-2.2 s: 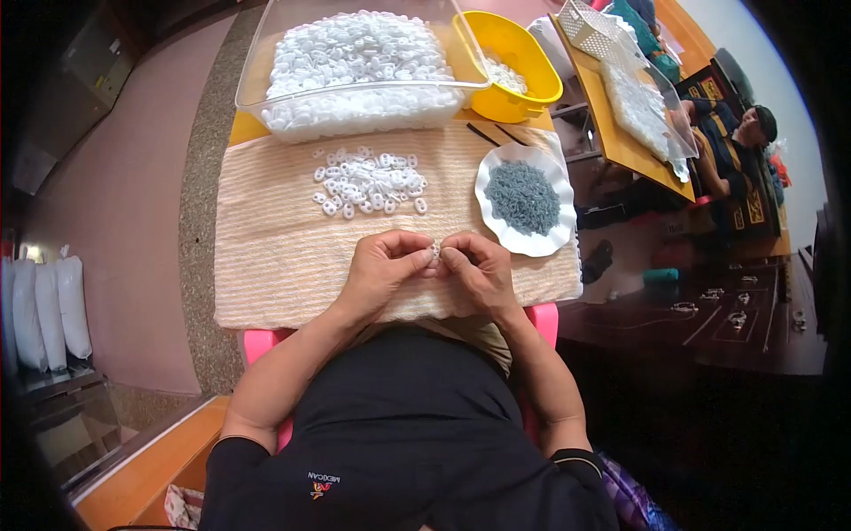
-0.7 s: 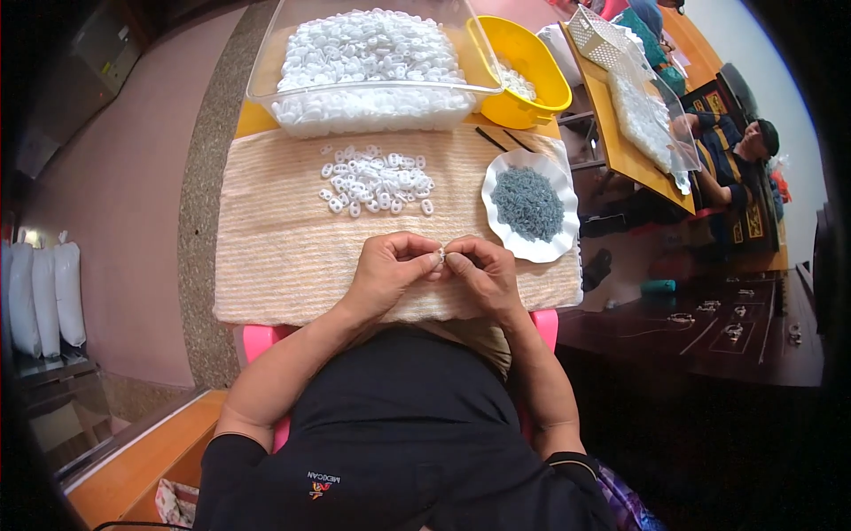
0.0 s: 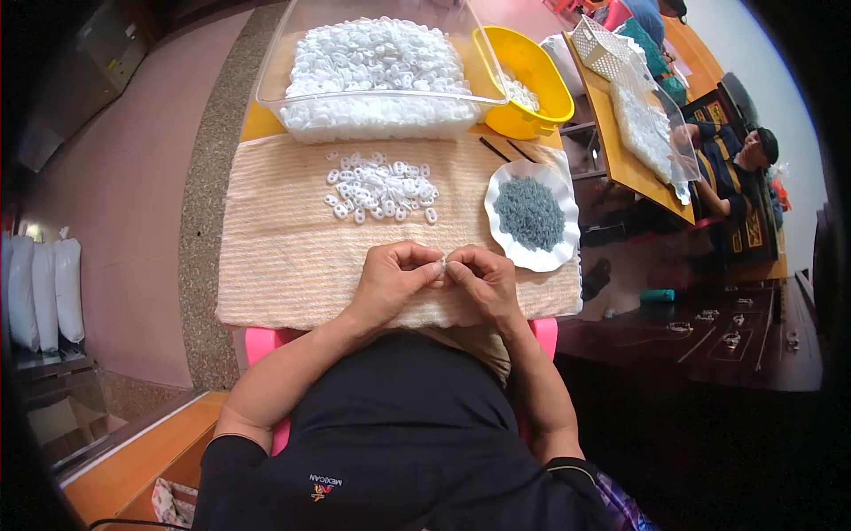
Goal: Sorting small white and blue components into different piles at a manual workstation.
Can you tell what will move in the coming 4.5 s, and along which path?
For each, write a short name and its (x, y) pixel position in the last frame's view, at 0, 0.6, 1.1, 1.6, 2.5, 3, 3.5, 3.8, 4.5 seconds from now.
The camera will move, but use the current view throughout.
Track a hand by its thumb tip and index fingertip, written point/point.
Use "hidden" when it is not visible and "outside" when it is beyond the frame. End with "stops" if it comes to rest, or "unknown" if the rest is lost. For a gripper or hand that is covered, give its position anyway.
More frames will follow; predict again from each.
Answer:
small white plastic base with grey insert: (443, 264) (443, 259) (424, 238) (420, 233) (426, 235) (426, 235) (429, 238) (431, 242) (437, 252)
white oval plastic cap: (431, 215) (431, 215) hidden hidden (436, 230) (434, 234) (433, 235) (435, 239) (438, 249)
left hand: (439, 265)/(442, 260) (438, 262)/(441, 255) (419, 241)/(421, 232) (413, 237)/(414, 229) (418, 240)/(419, 232) (421, 243)/(422, 234) (424, 245)/(425, 236) (426, 247)/(427, 240) (435, 256)/(436, 251)
right hand: (451, 265)/(448, 267) (450, 262)/(447, 264) (441, 221)/(440, 213) (439, 234)/(435, 222) (443, 238)/(439, 222) (441, 243)/(437, 227) (441, 244)/(435, 231) (444, 246)/(436, 233) (447, 256)/(437, 249)

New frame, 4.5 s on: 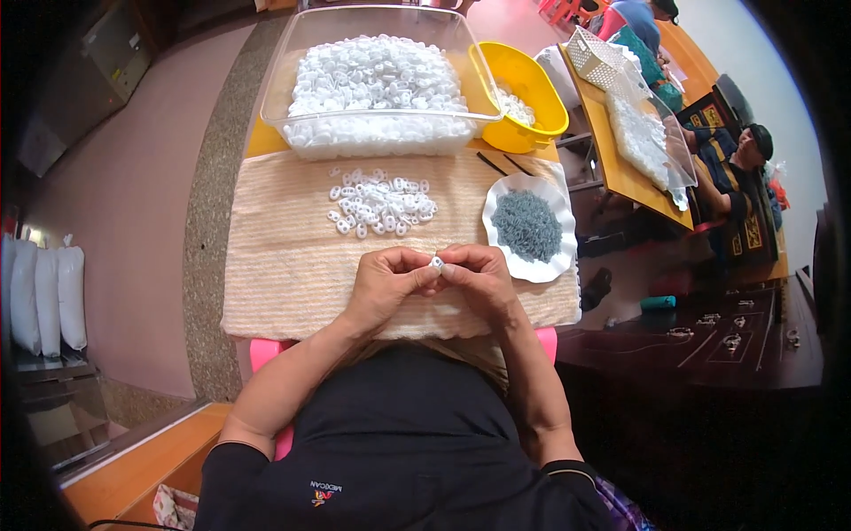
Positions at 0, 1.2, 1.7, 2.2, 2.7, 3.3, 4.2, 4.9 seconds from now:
left hand: (434, 270)/(435, 265) (432, 257)/(434, 256) (431, 262)/(434, 263) (429, 259)/(433, 258) (421, 254)/(426, 252) (418, 256)/(422, 256) (422, 261)/(426, 254) (425, 263)/(424, 258)
right hand: (446, 270)/(437, 263) (543, 128)/(545, 124) (446, 219)/(445, 207) (445, 217)/(445, 213) (437, 260)/(435, 252) (435, 266)/(426, 257) (434, 274)/(433, 253) (437, 275)/(434, 263)

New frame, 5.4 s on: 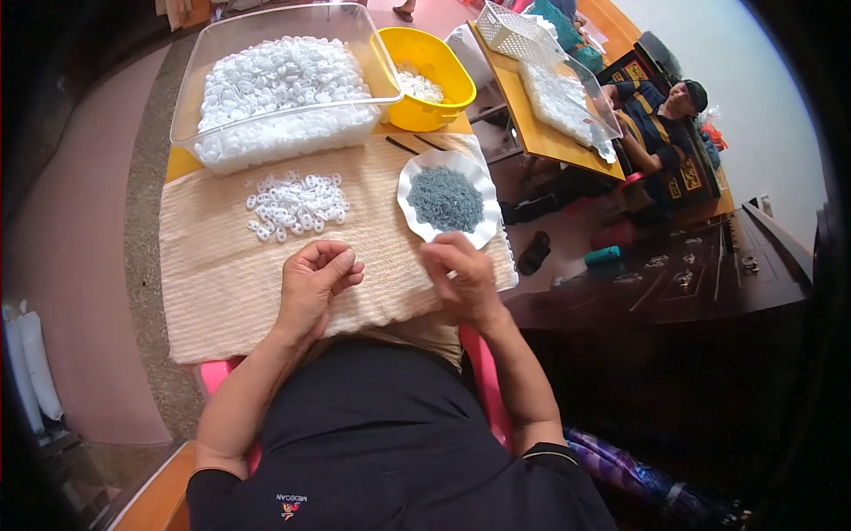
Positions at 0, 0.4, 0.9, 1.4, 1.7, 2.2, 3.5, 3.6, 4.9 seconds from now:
tiny grey-blue insert: hidden hidden hidden hidden hidden hidden (440, 247) (440, 246) (372, 265)
right hand: (430, 259)/(428, 248) (456, 262)/(462, 234) (457, 261)/(458, 236) (449, 260)/(453, 241) (443, 260)/(450, 239) (444, 258)/(447, 243) (443, 253)/(444, 248) (441, 252)/(442, 248) (380, 267)/(376, 268)

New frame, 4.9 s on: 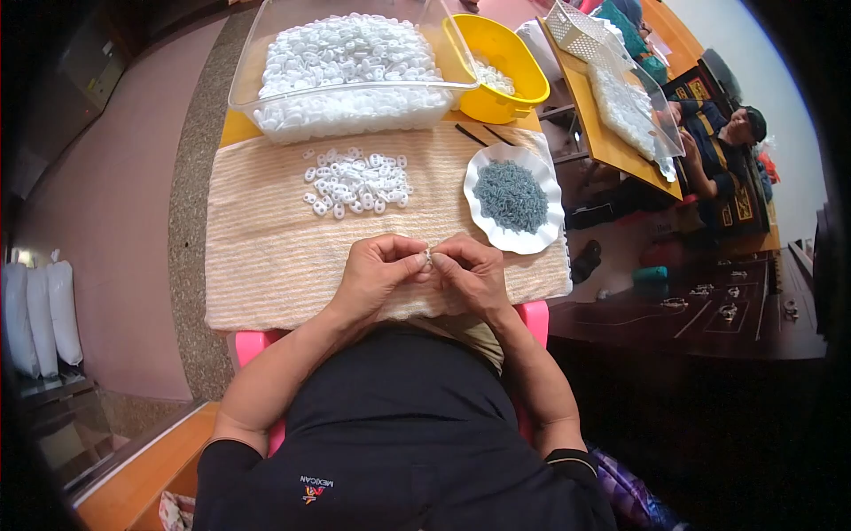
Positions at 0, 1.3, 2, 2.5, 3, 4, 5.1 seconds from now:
small white plastic base: (428, 256) (426, 251) (417, 243) (416, 239) (412, 236) hidden (408, 232)
tiny grey-blue insert: (429, 254) (427, 249) (418, 241) (418, 238) (413, 234) hidden (409, 231)
left hand: (421, 257)/(425, 250) (420, 251)/(425, 244) (413, 244)/(416, 236) (410, 241)/(413, 233) (406, 239)/(407, 230) unknown
right hand: (437, 257)/(433, 257) (437, 248)/(431, 245) (429, 212)/(430, 204) (416, 194)/(418, 186) (408, 207)/(410, 195) (407, 219)/(404, 204) (423, 227)/(418, 218)

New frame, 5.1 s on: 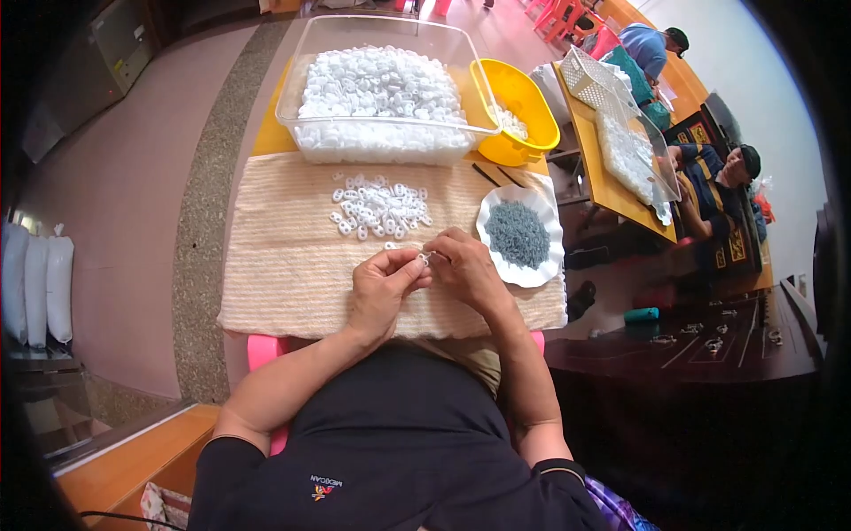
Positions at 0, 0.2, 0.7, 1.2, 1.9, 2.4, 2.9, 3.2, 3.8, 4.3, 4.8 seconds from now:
small white plastic base: (424, 259) (423, 259) (425, 260) (430, 262) (432, 266) (435, 268) (439, 270) (436, 273) (434, 266) (537, 179) hidden
white oval plastic cap: hidden hidden (439, 257) (442, 261) (441, 264) (439, 266) (441, 269) (437, 272) (436, 265) (539, 178) hidden
left hand: (416, 262)/(418, 254) (416, 262)/(418, 254) (418, 262)/(418, 255) (423, 266)/(425, 259) (426, 269)/(428, 264) (427, 268)/(431, 262) (431, 270)/(433, 265) (430, 274)/(432, 272) (431, 268)/(435, 269) (428, 265)/(431, 268) (429, 271)/(431, 271)
right hand: (437, 256)/(433, 247) (435, 258)/(429, 247) (444, 265)/(440, 247) (445, 269)/(439, 252) (444, 272)/(437, 255) (443, 275)/(434, 257) (445, 277)/(435, 261) (443, 279)/(432, 264) (438, 274)/(427, 261) (537, 185)/(539, 174) (525, 164)/(530, 154)

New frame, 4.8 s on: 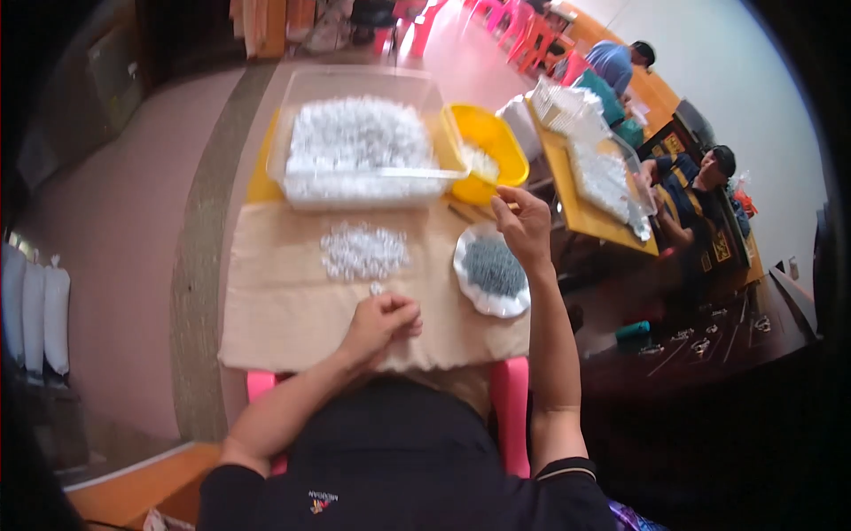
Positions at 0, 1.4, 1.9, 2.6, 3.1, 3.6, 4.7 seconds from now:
left hand: (414, 308)/(416, 308) (432, 327)/(434, 326) (408, 301)/(413, 297) (419, 312)/(418, 307) (420, 312)/(417, 309) (416, 311)/(418, 305) (419, 315)/(423, 310)
right hand: (498, 202)/(502, 192) (414, 265)/(415, 263) (422, 303)/(418, 304) (489, 320)/(497, 300) (487, 318)/(492, 303) (493, 316)/(492, 310) (436, 317)/(432, 316)

